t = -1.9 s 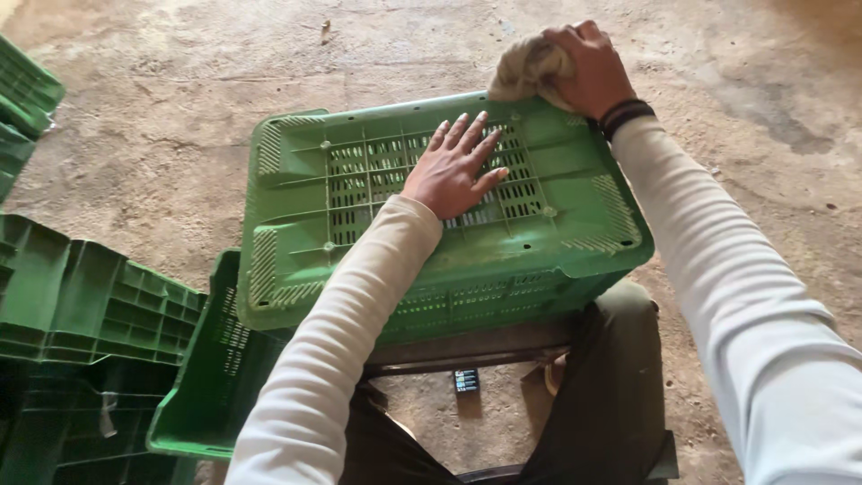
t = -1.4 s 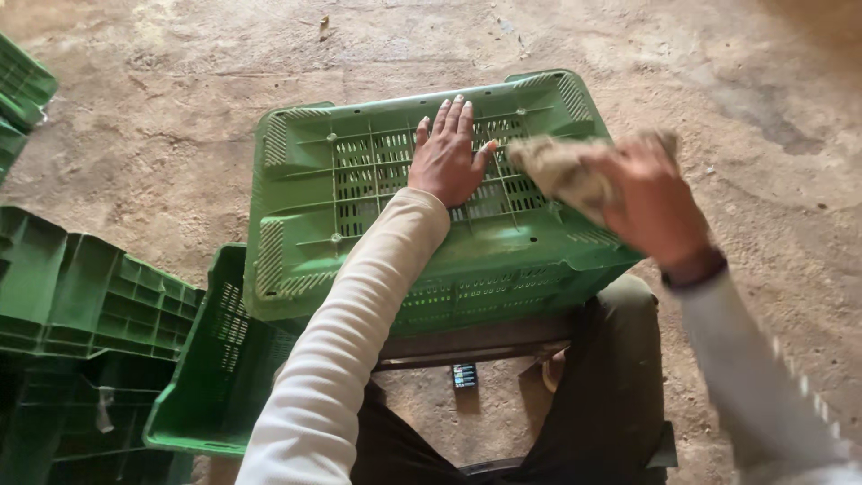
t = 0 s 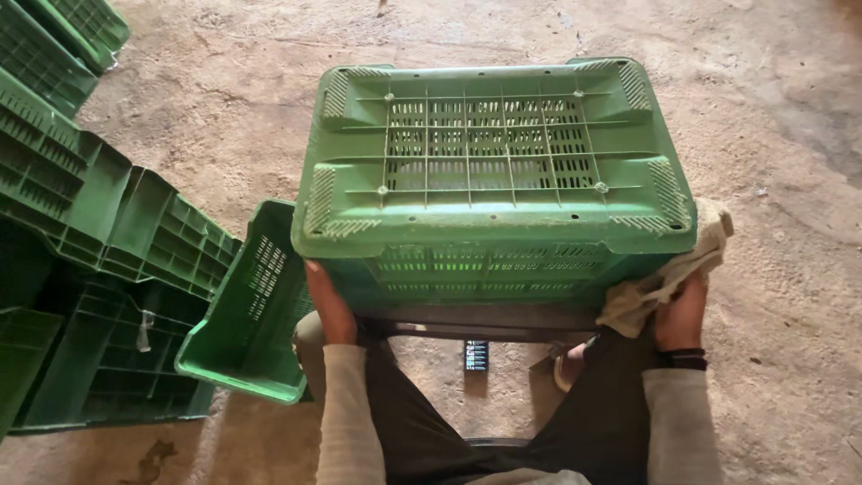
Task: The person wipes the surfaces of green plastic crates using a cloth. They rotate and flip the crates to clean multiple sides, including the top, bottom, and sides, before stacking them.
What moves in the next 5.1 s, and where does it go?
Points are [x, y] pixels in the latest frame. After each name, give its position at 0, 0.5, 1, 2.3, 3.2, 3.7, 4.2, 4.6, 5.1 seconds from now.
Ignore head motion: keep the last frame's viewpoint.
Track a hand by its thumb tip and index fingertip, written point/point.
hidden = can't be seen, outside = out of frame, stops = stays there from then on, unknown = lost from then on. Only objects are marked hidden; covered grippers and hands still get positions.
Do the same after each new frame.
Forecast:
green plastic crate: [492, 182] [527, 199] [515, 166] [465, 178] [473, 183] [479, 181] stops
beige cloth: [676, 269] [820, 196] [765, 129] [648, 137] [677, 120] [654, 128] [628, 130] [589, 78] [632, 131]
left hand: [310, 261]/[312, 238] [285, 145]/[295, 176] [280, 116]/[283, 154] [564, 80]/[518, 61] [550, 83]/[515, 66] [553, 86]/[519, 56] [553, 88]/[516, 52] [544, 79]/[517, 71] [536, 60]/[521, 66]
right hand: [686, 266]/[679, 256] [823, 191]/[824, 173] [761, 128]/[771, 111] [645, 147]/[655, 124] [687, 109]/[698, 99] [657, 135]/[663, 108] [624, 123]/[628, 102] [583, 67]/[584, 57] [616, 169]/[610, 144]

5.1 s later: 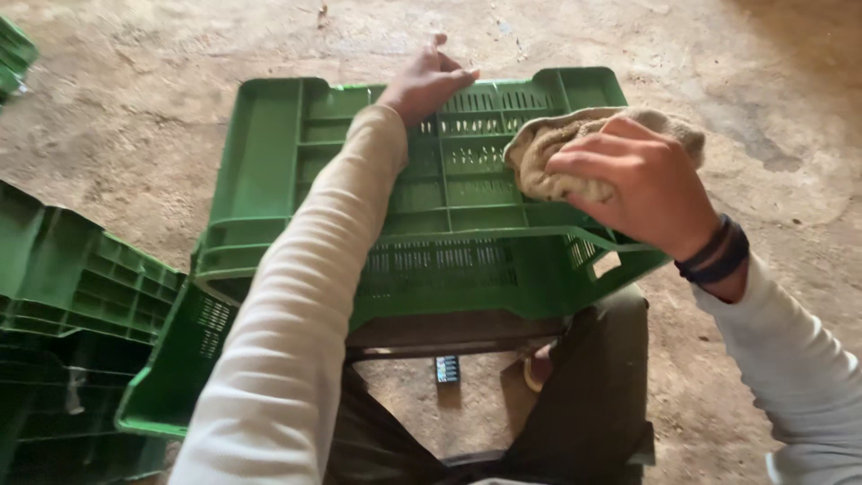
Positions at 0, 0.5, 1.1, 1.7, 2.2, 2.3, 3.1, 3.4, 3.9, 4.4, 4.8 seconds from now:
green plastic crate: [434, 199] [434, 197] [434, 197] [437, 198] [453, 205] [453, 208] [450, 198] stops
beige cloth: [572, 151] [546, 116] [545, 100] [547, 171] [484, 84] [492, 79] [516, 149] [470, 99] [555, 124] [519, 158] [475, 142]
left hand: [476, 75]/[463, 79] [480, 78]/[462, 78] [452, 71]/[453, 44] [462, 75]/[463, 61] [460, 38]/[459, 37] [459, 35]/[448, 42] [448, 33]/[447, 32] [445, 22]/[450, 29] [450, 36]/[452, 24] [447, 138]/[457, 98] [379, 123]/[368, 77]
right hand: [560, 187]/[552, 164] [545, 100]/[557, 90] [509, 86]/[529, 81] [547, 178]/[542, 160] [475, 67]/[484, 63] [471, 62]/[475, 58] [494, 161]/[489, 151] [468, 87]/[464, 68] [479, 140]/[475, 125] [510, 190]/[527, 132] [464, 161]/[451, 133]

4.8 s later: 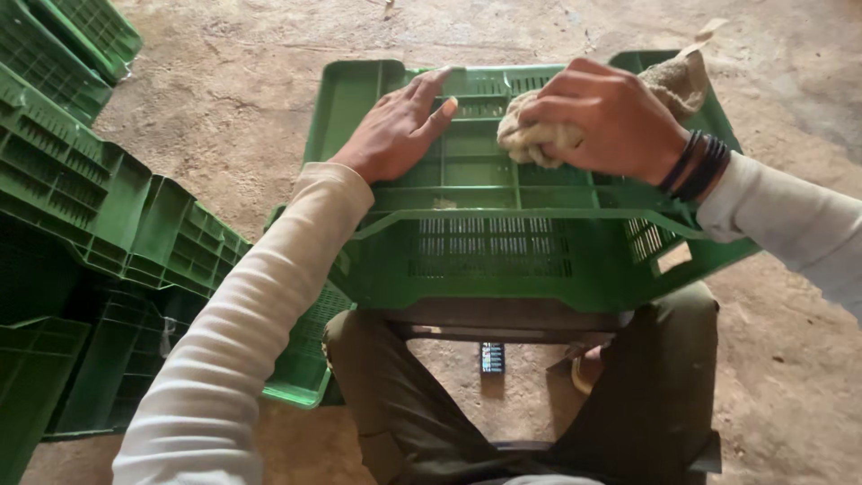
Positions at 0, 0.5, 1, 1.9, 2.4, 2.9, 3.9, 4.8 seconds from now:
beige cloth: [552, 128] [547, 64] [521, 153] [462, 125] [464, 146] [391, 56] [408, 83] [700, 313]
left hand: [456, 108]/[446, 64] [435, 85]/[409, 45] [447, 121]/[430, 90] [391, 60]/[382, 33] [351, 47]/[379, 43] [263, 40]/[274, 23] [251, 53]/[293, 51] [555, 230]/[563, 218]
right hand: [539, 147]/[529, 118] [453, 84]/[452, 63] [507, 208]/[505, 184] [435, 151]/[435, 134] [424, 178]/[411, 159] [385, 47]/[384, 32] [381, 100]/[374, 90] [744, 257]/[740, 265]

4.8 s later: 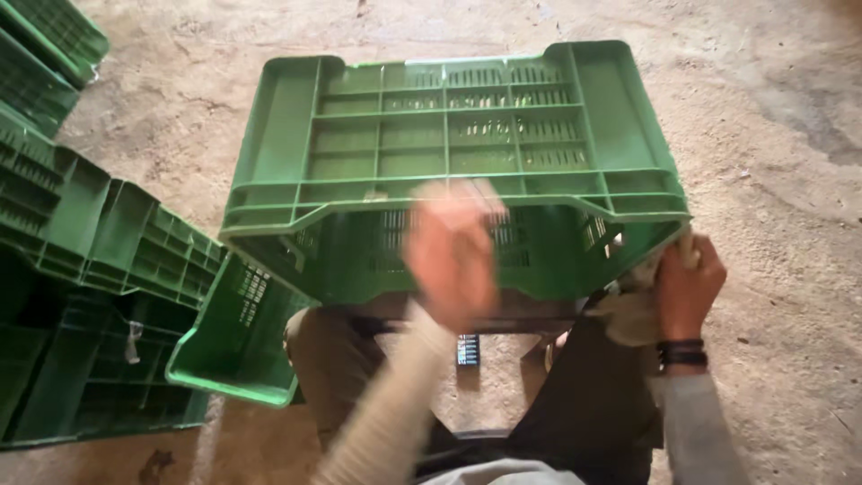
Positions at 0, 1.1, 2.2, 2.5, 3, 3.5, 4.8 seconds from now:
green plastic crate: [455, 175] [495, 100] [467, 99] [472, 123] [469, 142] [461, 113] [430, 126]
beige cloth: [640, 296] [751, 196] [425, 205] [425, 131] [421, 231] [359, 61] [401, 233]
left hand: [468, 216]/[474, 205] [699, 180]/[676, 161] [452, 247]/[430, 204] [457, 254]/[448, 234] [431, 283]/[420, 245] [416, 235]/[405, 215] [386, 253]/[392, 232]
right hand: [676, 242]/[673, 250] [699, 209]/[711, 200] [435, 242]/[426, 209] [430, 117]/[426, 93] [390, 262]/[375, 237] [324, 67]/[339, 52] [392, 258]/[377, 236]

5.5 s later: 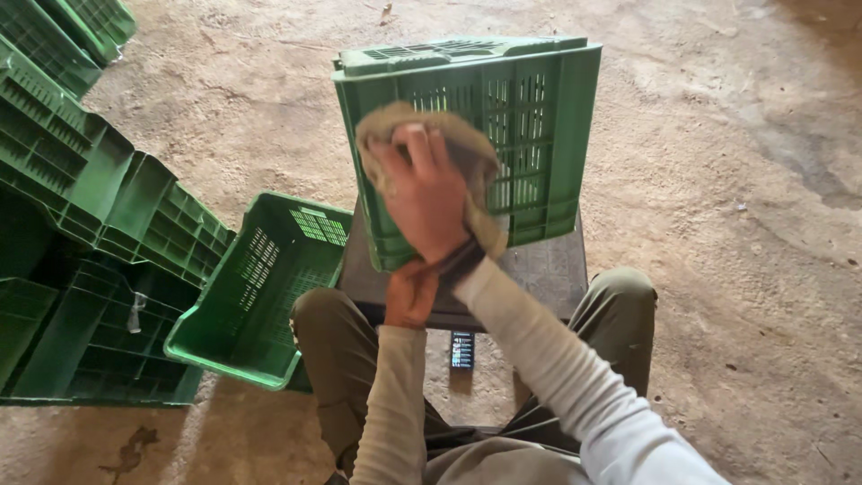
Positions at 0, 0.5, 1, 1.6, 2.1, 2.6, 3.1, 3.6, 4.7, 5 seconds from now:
green plastic crate: [469, 145] [466, 147] [451, 148] [453, 148] [455, 152] [448, 149] [449, 152] [437, 157] [458, 143] [454, 150]
beige cloth: [428, 148] [452, 228] [460, 150] [508, 174] [533, 189] [574, 123] [561, 230] [535, 152] [473, 241] [449, 208]
left hand: [426, 258]/[424, 234] [426, 264]/[427, 237] [423, 270]/[413, 244] [427, 277]/[418, 250] [426, 268]/[419, 245] [424, 276]/[419, 245] [423, 282]/[412, 247] [417, 282]/[409, 248] [429, 283]/[430, 263] [430, 280]/[423, 259]
right hand: [383, 165]/[374, 138] [430, 244]/[430, 221] [423, 170]/[425, 131] [524, 160]/[547, 144] [534, 193]/[546, 173] [596, 99]/[605, 90] [588, 208]/[590, 198] [560, 140]/[566, 134] [437, 271]/[435, 249] [451, 203]/[450, 181]

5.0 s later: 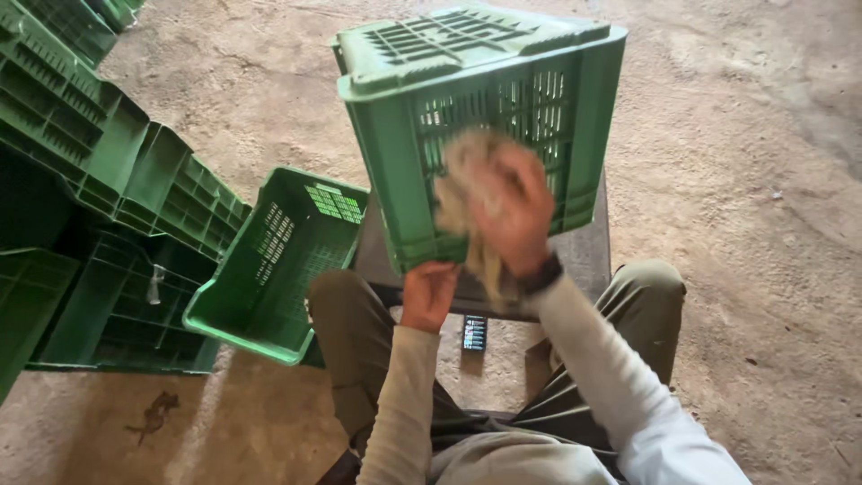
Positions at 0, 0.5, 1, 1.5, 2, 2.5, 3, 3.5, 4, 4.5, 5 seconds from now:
green plastic crate: [478, 132] [479, 130] [479, 137] [475, 140] [479, 138] [471, 141] [489, 141] [492, 138] [482, 145] [484, 155] [481, 146]
beige cloth: [474, 195] [501, 201] [520, 167] [547, 182] [554, 236] [607, 123] [539, 262] [450, 189] [486, 308] [653, 215] [663, 206]
left hand: [448, 268]/[441, 245] [444, 269]/[440, 253] [447, 274]/[444, 246] [449, 284]/[446, 254] [453, 289]/[451, 266] [449, 292]/[447, 266] [454, 292]/[452, 266] [451, 279]/[451, 262] [453, 302]/[449, 273] [470, 318]/[462, 291] [442, 353]/[448, 335]
right hand: [476, 190]/[478, 167] [460, 226]/[465, 204] [552, 139]/[561, 128] [546, 197]/[557, 181] [572, 230]/[583, 216] [615, 120]/[635, 116] [526, 275]/[537, 260] [401, 223]/[405, 205] [490, 321]/[485, 307] [690, 201]/[692, 198] [710, 169]/[715, 162]

